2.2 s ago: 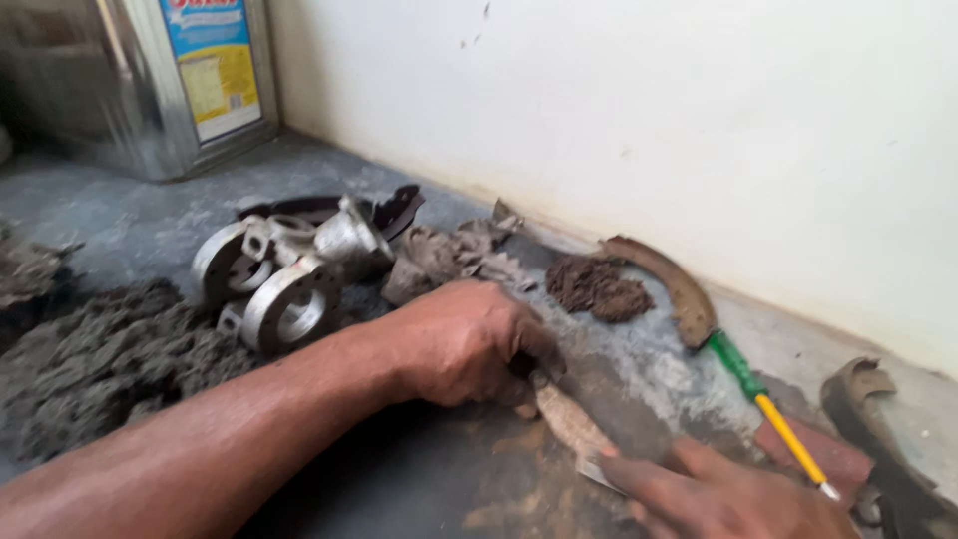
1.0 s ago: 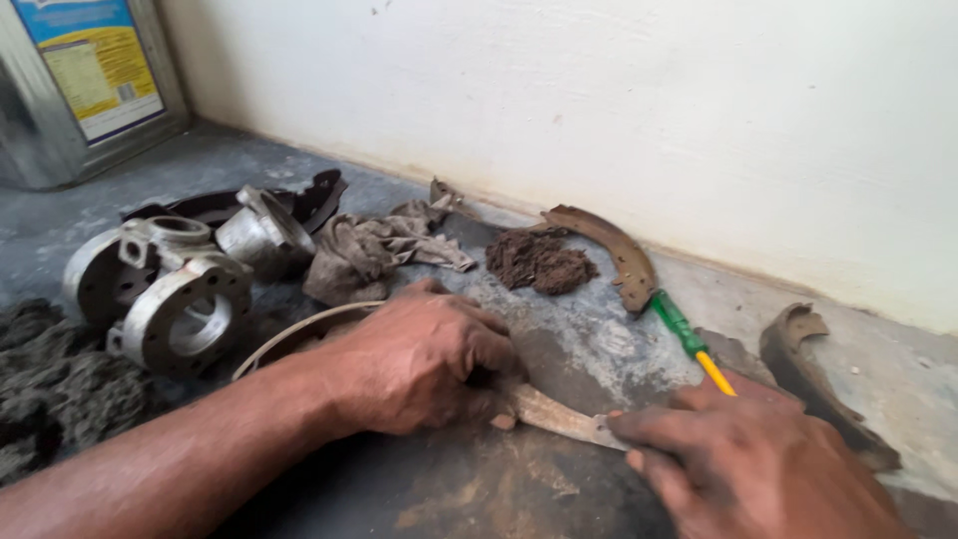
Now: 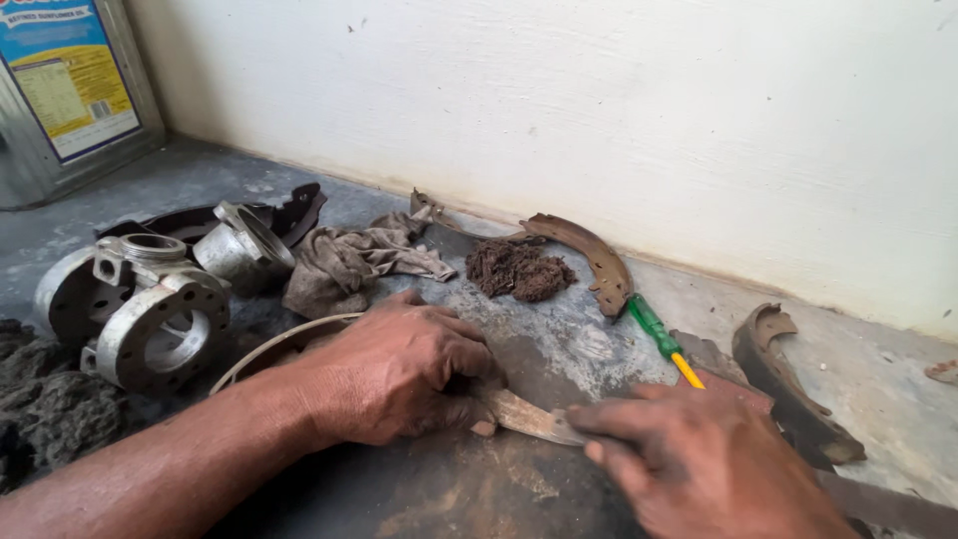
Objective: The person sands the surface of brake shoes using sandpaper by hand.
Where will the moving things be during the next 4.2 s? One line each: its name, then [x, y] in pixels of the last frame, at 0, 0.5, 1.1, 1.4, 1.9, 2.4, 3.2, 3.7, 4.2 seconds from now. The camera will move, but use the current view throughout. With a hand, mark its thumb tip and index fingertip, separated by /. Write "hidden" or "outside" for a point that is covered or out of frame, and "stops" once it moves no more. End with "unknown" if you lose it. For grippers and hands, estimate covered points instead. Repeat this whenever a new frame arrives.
rusty brake shoe with lever arm: [506, 409] [511, 404] [510, 400] [508, 399] [501, 395] [484, 393] [488, 394] stops
flat metal file: [846, 499] [877, 503] [884, 508] [859, 504] [810, 489] [567, 419] [792, 474] [799, 479] [585, 418]
left hand: [488, 428]/[499, 390] [481, 425]/[481, 383] [487, 423]/[494, 379] [492, 424]/[491, 378] [478, 410]/[483, 375] [471, 397]/[472, 367] [468, 403]/[457, 376] [465, 399]/[460, 368] [466, 401]/[458, 368]
right hand: [592, 459]/[577, 436] [625, 477]/[611, 447] [623, 463]/[607, 436] [605, 450]/[594, 423] [572, 444]/[562, 418] [596, 451]/[596, 424] [564, 421]/[552, 398] [569, 435]/[558, 411] [604, 446]/[594, 415]

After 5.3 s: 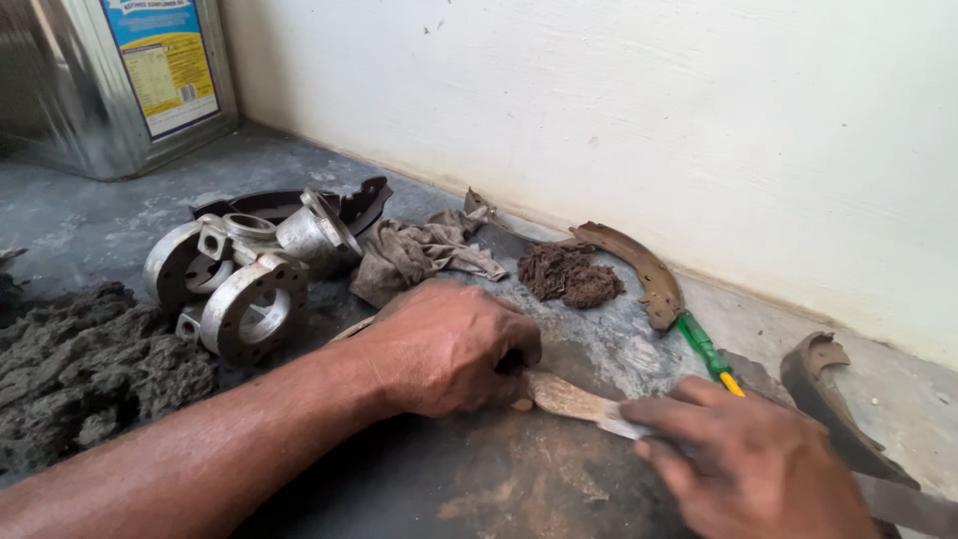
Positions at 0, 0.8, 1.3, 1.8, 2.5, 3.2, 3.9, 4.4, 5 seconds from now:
rusty brake shoe with lever arm: [545, 392] [536, 382] [493, 362] [495, 363] [483, 360] [404, 412] [408, 419] [402, 420] [399, 422]
flat metal file: [876, 497] [813, 482] [544, 397] [524, 390] [544, 392] [529, 379] [589, 396] [870, 481] [878, 489]
left hand: [522, 395]/[515, 367] [518, 394]/[511, 359] [477, 383]/[485, 346] [482, 381]/[494, 341] [469, 384]/[500, 343] [502, 378]/[512, 358] [505, 384]/[510, 356] [504, 392]/[514, 365] [503, 388]/[523, 353]
right hand: [637, 437]/[618, 400] [591, 451]/[576, 423] [585, 434]/[580, 406] [569, 419]/[557, 385] [589, 432]/[583, 407] [571, 410]/[562, 372] [611, 422]/[602, 393] [626, 410]/[623, 405] [615, 439]/[610, 415]

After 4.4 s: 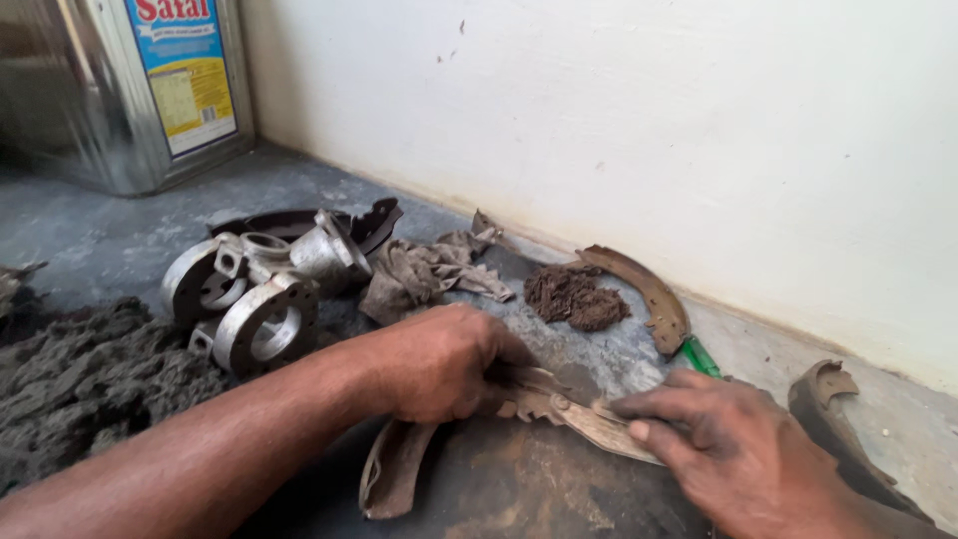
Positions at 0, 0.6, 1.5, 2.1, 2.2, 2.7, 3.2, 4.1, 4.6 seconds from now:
rusty brake shoe with lever arm: [410, 437] [408, 439] [407, 450] [435, 459] [435, 457] [429, 456] [445, 470] stops
flat metal file: [883, 517] [898, 527] [885, 470] [833, 363] [806, 369] [804, 417] stops
reddish sandpaper piece: [797, 455] [797, 455] [797, 455] [797, 455] [797, 455] [797, 455] [785, 450] [631, 346] [562, 365]
left hand: [512, 413]/[522, 385] [512, 408]/[532, 374] [543, 436]/[532, 401] [542, 442]/[529, 428] [550, 440]/[537, 431] [532, 426]/[521, 417] [549, 428]/[538, 415] [540, 425]/[543, 416] [534, 421]/[521, 414]
right hand: [635, 435]/[631, 430] [623, 464]/[618, 440] [631, 427]/[611, 384] [753, 380]/[762, 345] [770, 389]/[807, 346] [806, 440]/[815, 418] [796, 468]/[816, 446] [644, 387]/[639, 359] [572, 429]/[536, 372]

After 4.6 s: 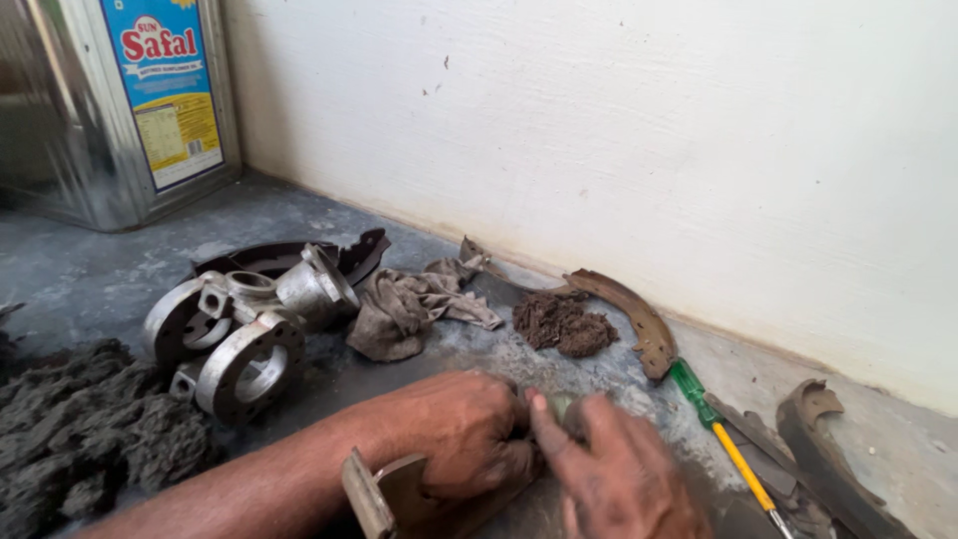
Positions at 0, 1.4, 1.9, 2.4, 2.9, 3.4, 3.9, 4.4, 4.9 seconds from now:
reddish sandpaper piece: [557, 407] [627, 406] [626, 404] [566, 415] [571, 414] [612, 415] [585, 425] [619, 420] [594, 426]
left hand: [530, 456]/[517, 448] [537, 461]/[532, 454] [534, 457]/[527, 457] [524, 458]/[522, 442] [524, 469]/[498, 458] [531, 468]/[537, 453] [537, 463]/[529, 461] [544, 464]/[540, 443] [540, 467]/[533, 468]
right hand: [568, 460]/[531, 403] [651, 438]/[600, 382] [649, 434]/[603, 388] [596, 470]/[541, 406] [597, 468]/[539, 422] [640, 444]/[589, 388] [616, 459]/[569, 413] [622, 424]/[584, 377] [625, 451]/[576, 411]

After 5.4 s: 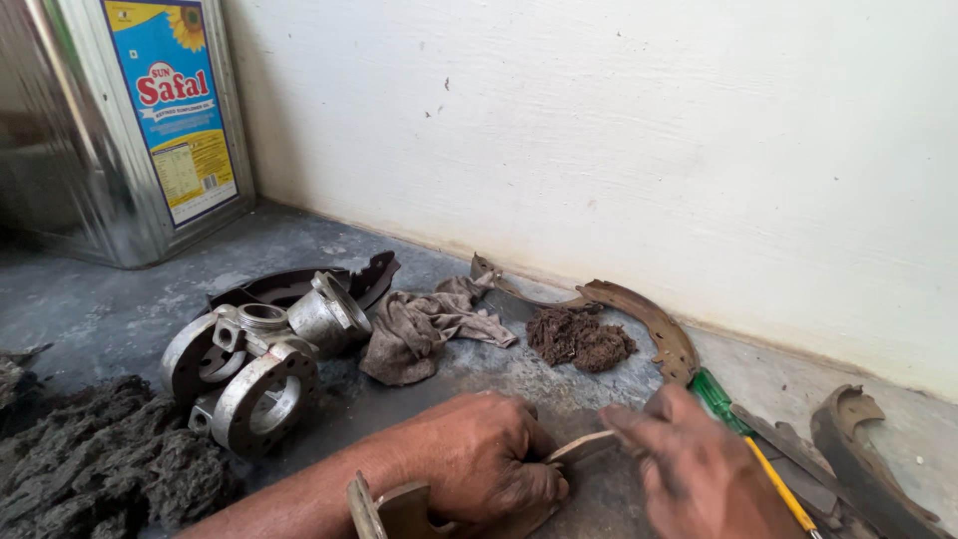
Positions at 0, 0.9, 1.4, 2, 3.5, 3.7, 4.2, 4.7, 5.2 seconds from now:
rusty brake shoe with lever arm: [427, 521] [449, 534] [451, 538] [510, 487] [526, 465] [527, 463] [526, 461] [534, 460] [537, 457]
reddish sandpaper piece: [621, 430] [630, 430] [600, 459] [665, 455] [610, 440] [599, 419] [633, 410] [669, 415] [664, 412]
left hand: [557, 489]/[548, 491] [567, 493]/[562, 483] [558, 493]/[554, 483] [533, 394]/[537, 417] [522, 327]/[518, 370] [511, 309]/[515, 365] [524, 317]/[514, 372] stops
right hand: [655, 467]/[606, 425] [675, 467]/[610, 417] [648, 485]/[584, 436] [661, 457]/[625, 424] [651, 473]/[601, 407] [633, 442]/[594, 428] [681, 424]/[621, 371] [705, 424]/[640, 385] [697, 436]/[633, 392]

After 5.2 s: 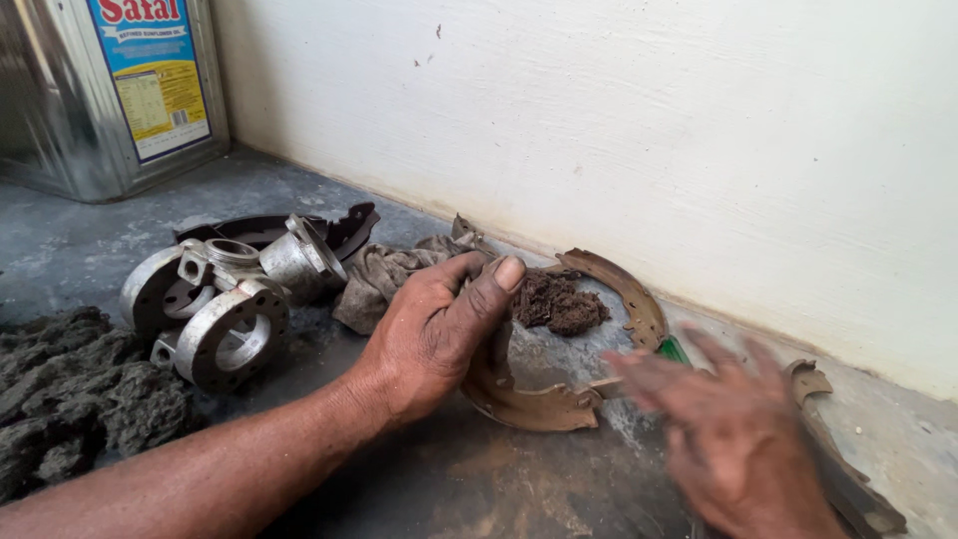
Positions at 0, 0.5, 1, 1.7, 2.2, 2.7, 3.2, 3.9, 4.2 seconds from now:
reddish sandpaper piece: [635, 374] [658, 375] [586, 387] [617, 385] [602, 388] [618, 363] [575, 386] [582, 392] [608, 392]
left hand: [515, 267]/[499, 323] [523, 270]/[501, 319] [523, 258]/[519, 300] [526, 274]/[504, 317] [515, 274]/[493, 326] [486, 264]/[480, 321] [505, 281]/[496, 337] [507, 293]/[509, 348] [522, 316]/[522, 354]
right hand: [664, 398]/[608, 353] [721, 404]/[643, 359] [630, 424]/[574, 360] [662, 412]/[599, 353] [643, 416]/[586, 361] [656, 384]/[623, 356] [574, 431]/[563, 420] [584, 442]/[567, 408] [627, 387]/[615, 351]

